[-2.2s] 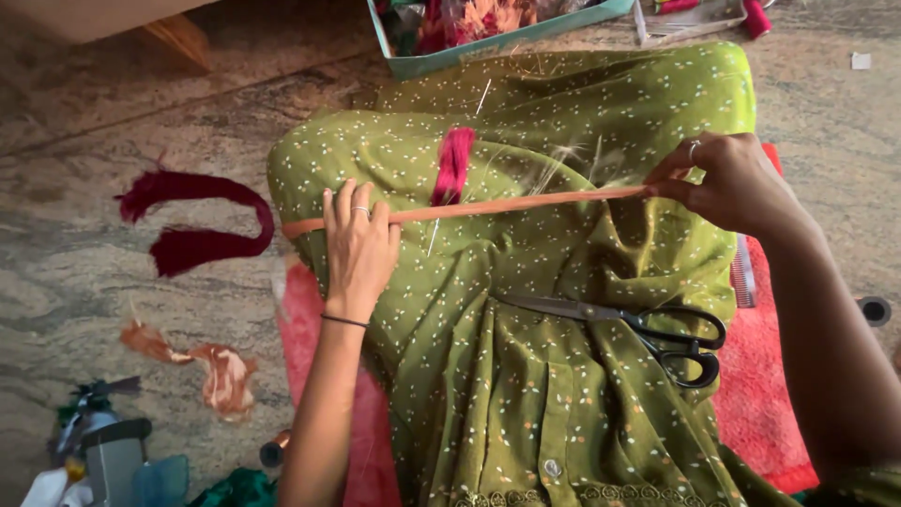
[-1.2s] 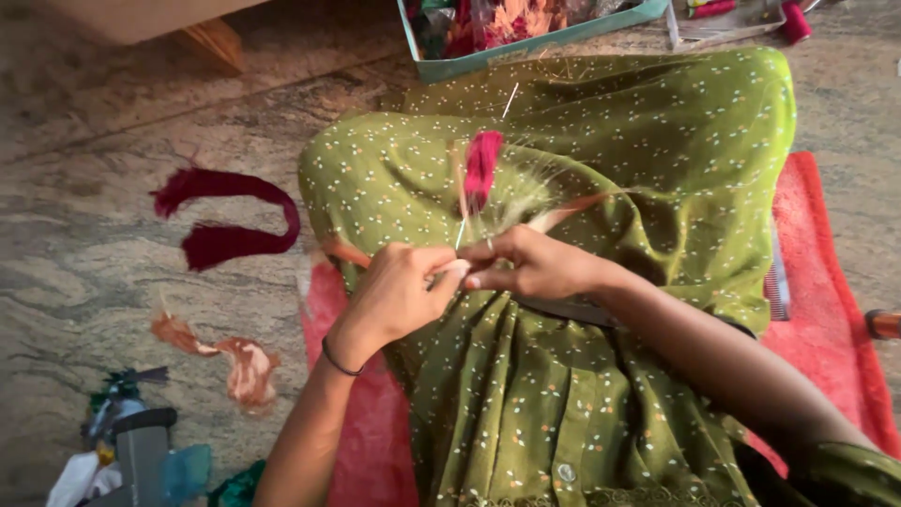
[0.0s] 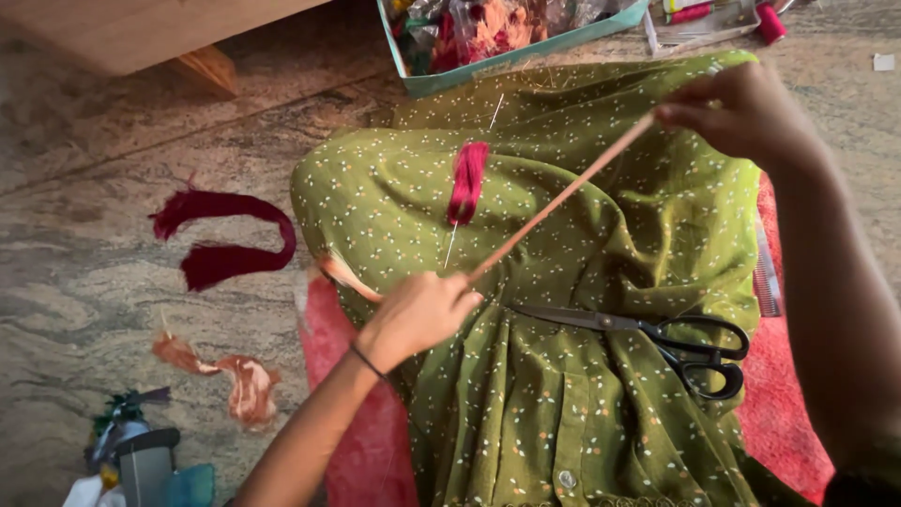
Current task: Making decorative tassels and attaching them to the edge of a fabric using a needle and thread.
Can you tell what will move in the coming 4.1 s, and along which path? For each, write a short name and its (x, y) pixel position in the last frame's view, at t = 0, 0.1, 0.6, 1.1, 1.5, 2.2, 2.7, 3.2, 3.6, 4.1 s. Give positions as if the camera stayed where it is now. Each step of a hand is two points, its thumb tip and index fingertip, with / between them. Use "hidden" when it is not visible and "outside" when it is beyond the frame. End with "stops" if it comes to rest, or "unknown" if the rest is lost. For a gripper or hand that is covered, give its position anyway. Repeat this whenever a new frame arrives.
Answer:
long peach silk thread bundle: (486, 266) (512, 288) (466, 140) (467, 176) (465, 166) (431, 179) (421, 149) (446, 154) (422, 146) (471, 152)
left hand: (475, 293)/(461, 282) (502, 314)/(491, 311) (449, 131)/(495, 64) (456, 96)/(538, 74) (441, 91)/(515, 63) (374, 65)/(438, 36) (383, 74)/(446, 52) (408, 60)/(465, 35) (376, 91)/(412, 62) (443, 119)/(490, 100)
right hand: (662, 116)/(663, 106) (627, 88)/(626, 81) (536, 157)/(535, 144) (485, 148)/(486, 129) (479, 121)/(479, 109) (485, 155)/(488, 152) (552, 258)/(542, 253) (471, 138)/(457, 129) (576, 181)/(567, 183) (588, 185)/(584, 164)

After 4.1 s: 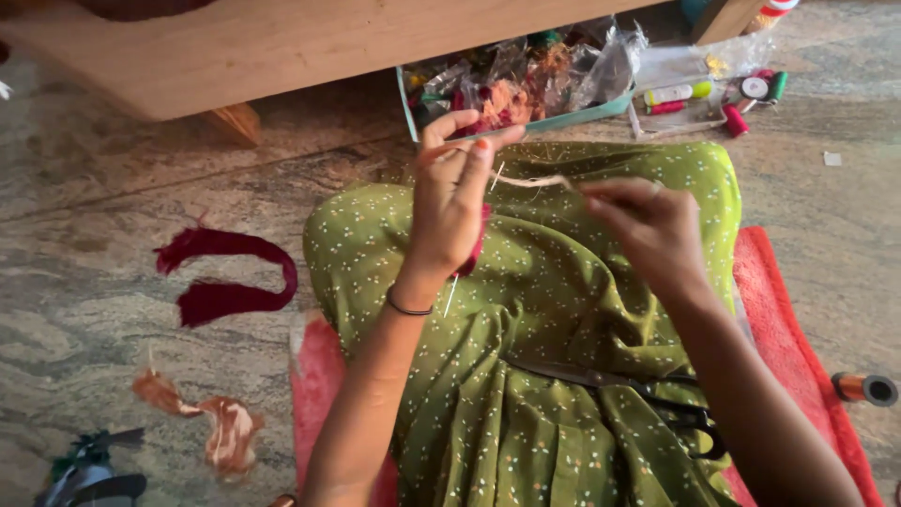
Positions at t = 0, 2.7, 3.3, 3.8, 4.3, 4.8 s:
long peach silk thread bundle: (493, 175) (396, 276) (527, 289) (416, 237) (379, 262) (357, 344)
left hand: (477, 139)/(513, 128) (336, 194)/(354, 193) (474, 199)/(500, 202) (342, 175)/(359, 166) (297, 232)/(316, 223) (244, 347)/(251, 346)
right hand: (594, 210)/(590, 192) (894, 396)/(892, 400) (555, 263)/(541, 241) (515, 279)/(506, 286) (504, 276)/(499, 275) (510, 271)/(508, 269)

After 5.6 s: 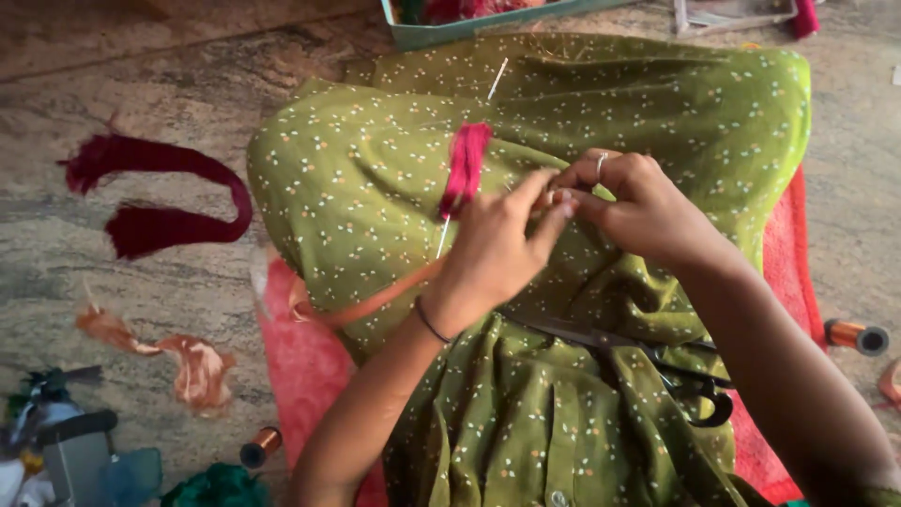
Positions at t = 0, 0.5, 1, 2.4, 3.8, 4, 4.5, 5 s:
long peach silk thread bundle: (408, 283) (404, 272) (402, 291) (361, 358) (342, 328) (332, 330) (333, 325) (346, 312)
black-handled scissors: (621, 345) (621, 345) (621, 345) (588, 250) (590, 288) stops
long sewing needle: (497, 79) (497, 79) (497, 79) (497, 79) hidden (458, 100) (468, 91) (482, 130)
left hand: (567, 191)/(553, 165) (542, 216)/(550, 193) (517, 203)/(520, 196) (466, 154)/(470, 148) (429, 157)/(430, 151) (426, 161)/(426, 155) (426, 161)/(428, 155) (441, 146)/(444, 139)
right hand: (565, 199)/(560, 194) (562, 213)/(554, 207) (647, 372)/(675, 367) (585, 328)/(628, 312) (477, 92)/(481, 95) (478, 92)/(493, 94) (500, 79)/(501, 79) (493, 135)/(493, 125)

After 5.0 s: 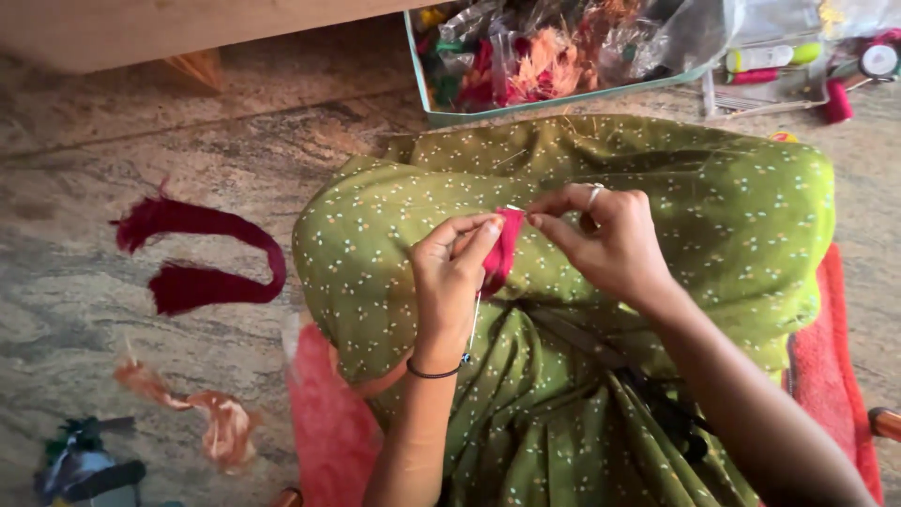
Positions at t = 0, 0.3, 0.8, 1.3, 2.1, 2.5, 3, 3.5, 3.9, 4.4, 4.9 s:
long peach silk thread bundle: (394, 375) (417, 358) (434, 346) (442, 346) (441, 357) (433, 361) (448, 349) (442, 350) (444, 347) (437, 350) (444, 355)
long sewing needle: (528, 213) (580, 231) (625, 252) (619, 257) (577, 250) (597, 296) (624, 252) (603, 298) (588, 332) (597, 327) (596, 299)
left hand: (491, 227)/(494, 220) (528, 234)/(535, 228) (568, 247)/(576, 240) (570, 245)/(574, 238) (558, 238)/(566, 232) (562, 250)/(564, 250) (541, 214)/(584, 233) (607, 303)/(614, 261) (590, 293)/(585, 273) (578, 271)/(576, 277) (614, 304)/(591, 265)
right hand: (539, 219)/(539, 210) (575, 234)/(578, 230) (612, 253)/(621, 253) (609, 257)/(617, 259) (586, 272)/(584, 257) (596, 255)/(592, 239) (607, 248)/(608, 248) (622, 277)/(606, 278) (607, 276)/(596, 281) (601, 275)/(586, 263) (610, 274)/(598, 269)

